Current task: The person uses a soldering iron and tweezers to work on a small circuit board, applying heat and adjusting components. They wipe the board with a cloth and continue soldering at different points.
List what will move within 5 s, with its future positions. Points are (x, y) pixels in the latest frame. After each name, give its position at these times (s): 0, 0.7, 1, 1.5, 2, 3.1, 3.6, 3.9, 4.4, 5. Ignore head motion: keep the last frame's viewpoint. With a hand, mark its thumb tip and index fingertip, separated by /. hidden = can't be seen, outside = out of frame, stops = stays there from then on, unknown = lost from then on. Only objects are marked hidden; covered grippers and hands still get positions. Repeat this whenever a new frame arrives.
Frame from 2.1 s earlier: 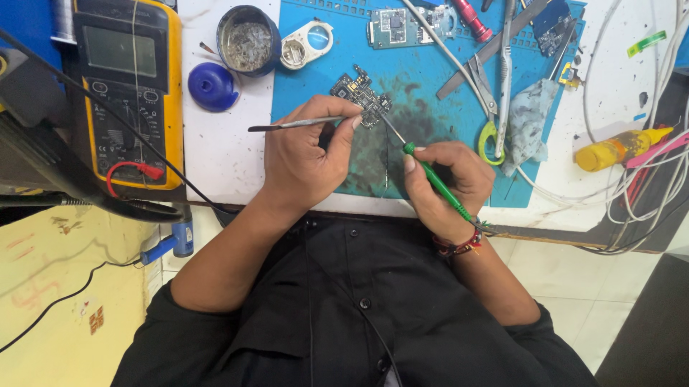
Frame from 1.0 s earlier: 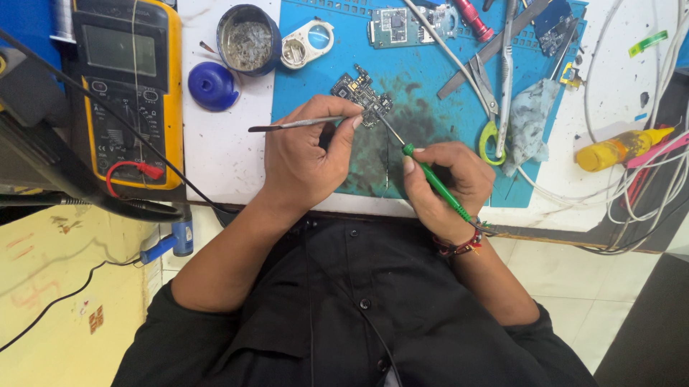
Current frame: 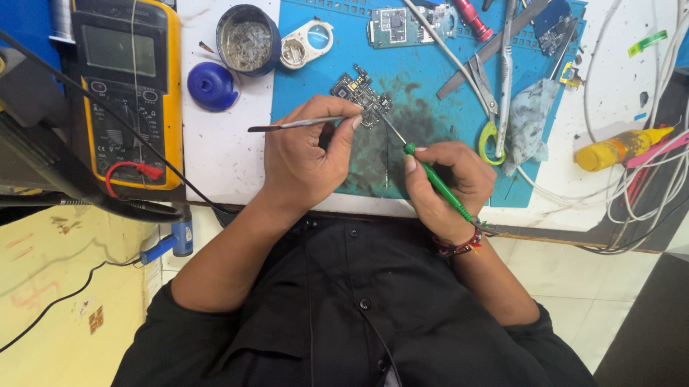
green-handled soldering iron: (426, 166) (426, 165) (428, 166) (428, 166) (429, 166) (429, 165) (426, 166) (427, 165) (426, 165) (438, 157)
right hand: (413, 156)/(422, 154) (413, 156)/(421, 154) (415, 156)/(423, 153) (416, 156)/(423, 153) (417, 156)/(425, 154) (417, 156)/(424, 153) (415, 157)/(423, 154) (415, 157)/(423, 154) (414, 156)/(422, 153) (421, 147)/(419, 129)

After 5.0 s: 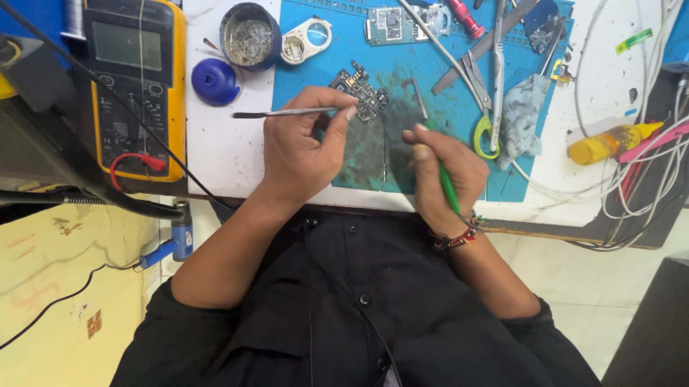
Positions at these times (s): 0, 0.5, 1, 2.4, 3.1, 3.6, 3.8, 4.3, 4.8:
green-handled soldering iron: (435, 151) (394, 113) (379, 98) (428, 143) stops
metal tweezers: (295, 112) (258, 119) (249, 123) (304, 117) (304, 119) stops
small black circuit board: (360, 92) (356, 107) (348, 107) (369, 99) stops
left hand: (349, 112)/(347, 105) (316, 107)/(307, 99) (310, 105)/(298, 96) (351, 103)/(348, 95) stops
right hand: (419, 141)/(416, 124) (377, 131)/(372, 88) (357, 123)/(364, 68) (411, 136)/(421, 128) stops

